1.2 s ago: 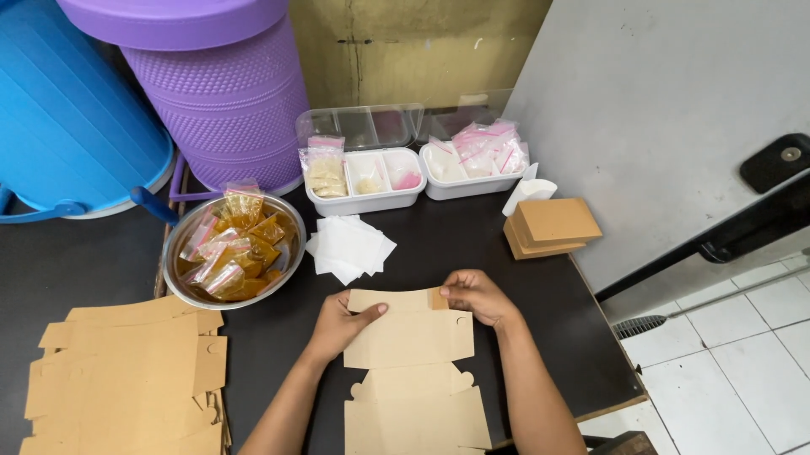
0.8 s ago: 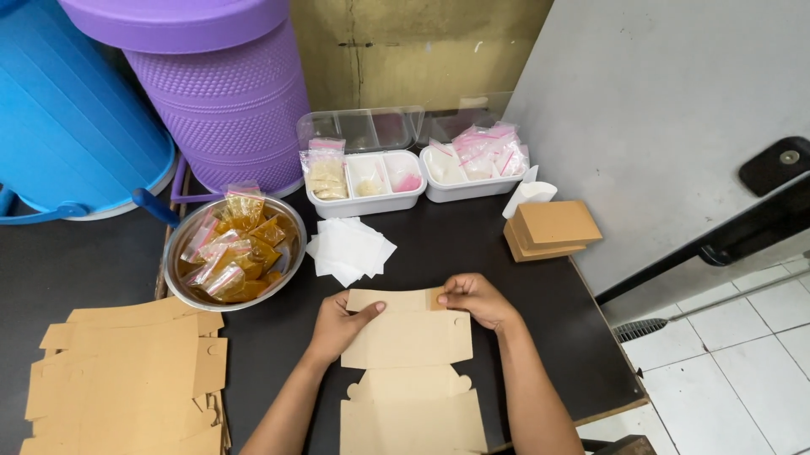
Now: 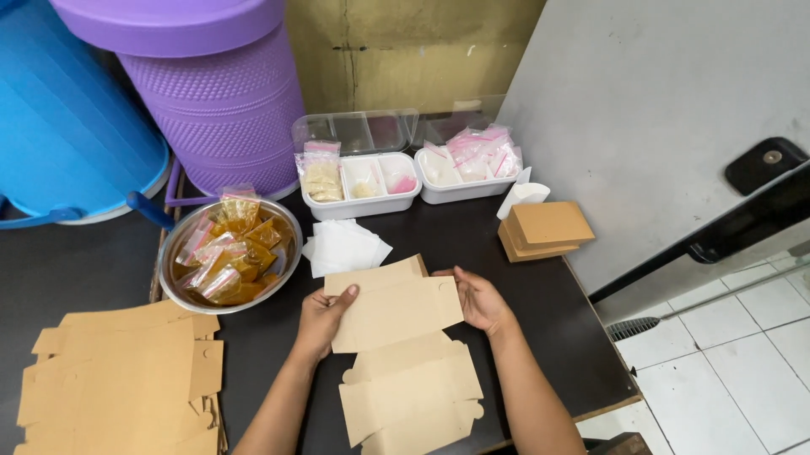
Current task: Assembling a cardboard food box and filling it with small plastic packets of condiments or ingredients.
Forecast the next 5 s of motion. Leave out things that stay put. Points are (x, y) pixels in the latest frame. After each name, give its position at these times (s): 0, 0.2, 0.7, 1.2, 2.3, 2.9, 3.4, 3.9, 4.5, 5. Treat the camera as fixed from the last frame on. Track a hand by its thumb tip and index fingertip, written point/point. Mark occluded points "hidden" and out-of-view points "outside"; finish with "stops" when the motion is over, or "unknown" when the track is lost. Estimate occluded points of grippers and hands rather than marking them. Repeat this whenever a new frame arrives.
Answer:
flat brown cardboard box blank: (400, 356) (400, 356) (404, 352) (395, 346) (387, 339) (390, 306) (390, 310) (392, 306) (386, 303) (393, 299)
right hand: (455, 267)/(433, 275) (436, 289)/(427, 286) (428, 284)/(435, 289) (422, 295)/(435, 303) (422, 311)/(431, 313) (425, 291)/(425, 276) (426, 303)/(428, 300) (426, 302)/(432, 302) (424, 305)/(430, 304) (459, 269)/(432, 284)

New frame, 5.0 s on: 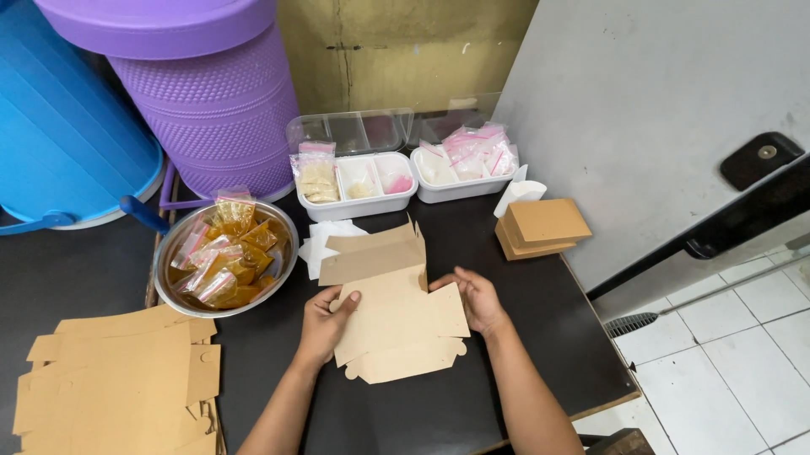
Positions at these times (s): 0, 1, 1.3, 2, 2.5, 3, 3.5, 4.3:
flat brown cardboard box blank: (390, 300) (383, 298) (381, 296) (374, 287) (373, 286) (371, 287) (370, 288) (410, 358)
left hand: (357, 289)/(357, 284) (361, 290)/(361, 285) (358, 289)/(358, 285) (345, 279)/(343, 275) (344, 277)/(344, 272) (345, 278)/(344, 273) (342, 279)/(343, 275) (333, 315)/(372, 319)
right hand: (456, 268)/(429, 284) (418, 306)/(427, 309) (426, 321)/(430, 318) (429, 305)/(422, 287) (429, 310)/(425, 310) (425, 305)/(423, 308) (439, 292)/(424, 288) (449, 304)/(436, 291)

